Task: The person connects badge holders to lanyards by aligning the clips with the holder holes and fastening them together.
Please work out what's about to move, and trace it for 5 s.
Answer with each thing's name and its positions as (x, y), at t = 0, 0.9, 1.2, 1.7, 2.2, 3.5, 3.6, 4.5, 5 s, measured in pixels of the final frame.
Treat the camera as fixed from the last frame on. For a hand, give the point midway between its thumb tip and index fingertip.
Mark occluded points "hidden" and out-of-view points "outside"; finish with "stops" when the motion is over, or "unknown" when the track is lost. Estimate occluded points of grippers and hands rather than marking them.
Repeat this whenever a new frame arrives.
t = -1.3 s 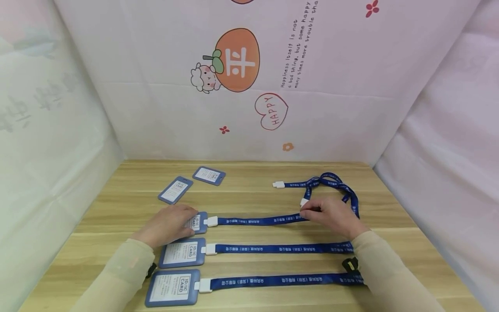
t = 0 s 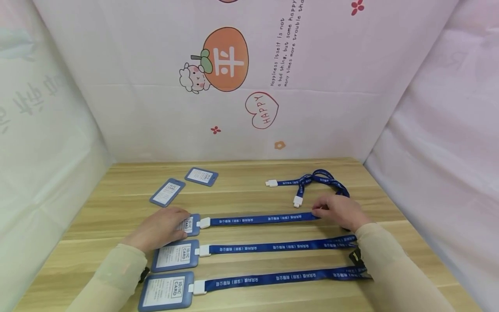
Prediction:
right hand: (317, 212) (327, 217) (329, 217) (331, 215) (334, 214) (340, 214) (340, 214) (334, 201) (315, 197)

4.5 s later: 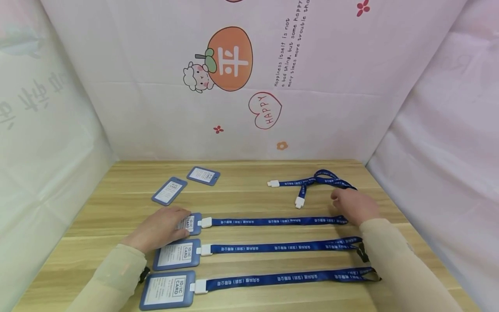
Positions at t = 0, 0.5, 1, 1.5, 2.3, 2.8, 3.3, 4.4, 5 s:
blue lanyard with white clip: (317, 180) (317, 180) (316, 181) (317, 182) (320, 185) (324, 187) (329, 190) (329, 190) (316, 189)
right hand: (337, 202) (318, 198) (306, 198) (303, 204) (307, 208) (310, 208) (310, 208) (309, 204) (312, 189)

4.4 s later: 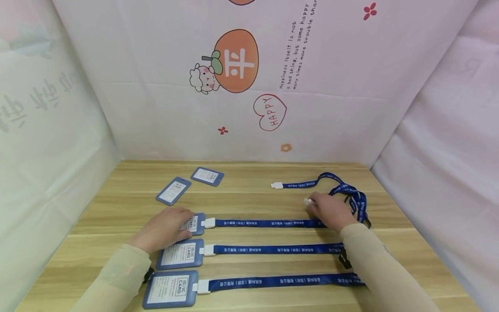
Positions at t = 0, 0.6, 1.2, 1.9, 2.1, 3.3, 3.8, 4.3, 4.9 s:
blue lanyard with white clip: (333, 192) (320, 192) (324, 190) (324, 191) stops
right hand: (313, 206) (316, 191) stops

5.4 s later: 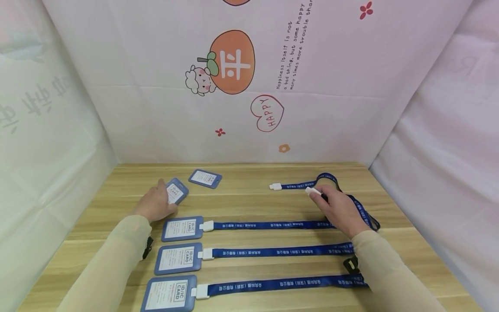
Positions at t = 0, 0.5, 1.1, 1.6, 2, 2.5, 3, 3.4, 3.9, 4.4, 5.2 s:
blue badge holder: (172, 193) (171, 194) (173, 197) (177, 196) (183, 198) (193, 201) (208, 209) (217, 215) (227, 217) (233, 218) (239, 219)
blue lanyard with white clip: (324, 196) (323, 196) (330, 187) (342, 175) (346, 169) (334, 172) (317, 184) (305, 191) (297, 199) (289, 209) (282, 215)
left hand: (172, 194) (175, 193) (177, 197) (183, 197) (188, 197) (199, 201) (216, 208) (225, 214) (235, 216) (243, 217) (249, 218)
right hand: (316, 194) (316, 193) (323, 185) (334, 172) (336, 166) (323, 172) (306, 181) (295, 188) (286, 196) (280, 205) (273, 213)

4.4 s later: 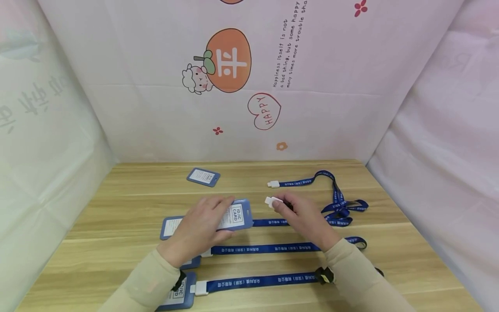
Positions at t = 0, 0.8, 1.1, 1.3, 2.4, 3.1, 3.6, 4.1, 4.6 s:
blue badge holder: (231, 216) (237, 216) (236, 216) (237, 216) (237, 218) (238, 219) stops
blue lanyard with white clip: (286, 205) (280, 212) (279, 212) (278, 213) (278, 215) (279, 216) stops
left hand: (241, 215) (246, 215) (247, 215) (247, 215) (247, 215) (248, 217) stops
right hand: (277, 202) (270, 210) (269, 211) (268, 212) (268, 214) (268, 217) stops

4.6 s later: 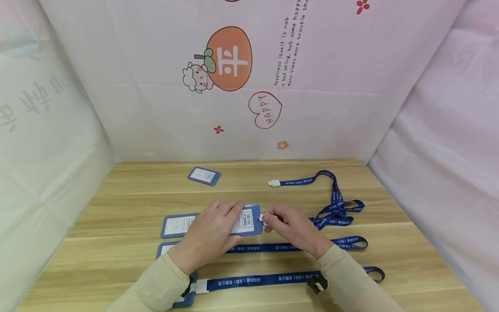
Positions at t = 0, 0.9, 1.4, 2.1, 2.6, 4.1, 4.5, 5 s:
blue badge holder: (241, 221) (242, 222) (243, 222) (243, 224) (243, 216) (231, 205) (222, 204) (209, 202)
blue lanyard with white clip: (278, 218) (279, 220) (278, 221) (279, 221) (280, 212) (302, 192) (298, 192) (288, 193)
left hand: (251, 219) (252, 221) (254, 221) (254, 222) (252, 214) (238, 204) (229, 204) (217, 202)
right hand: (269, 220) (268, 222) (268, 224) (267, 224) (268, 214) (319, 189) (324, 186) (326, 189)

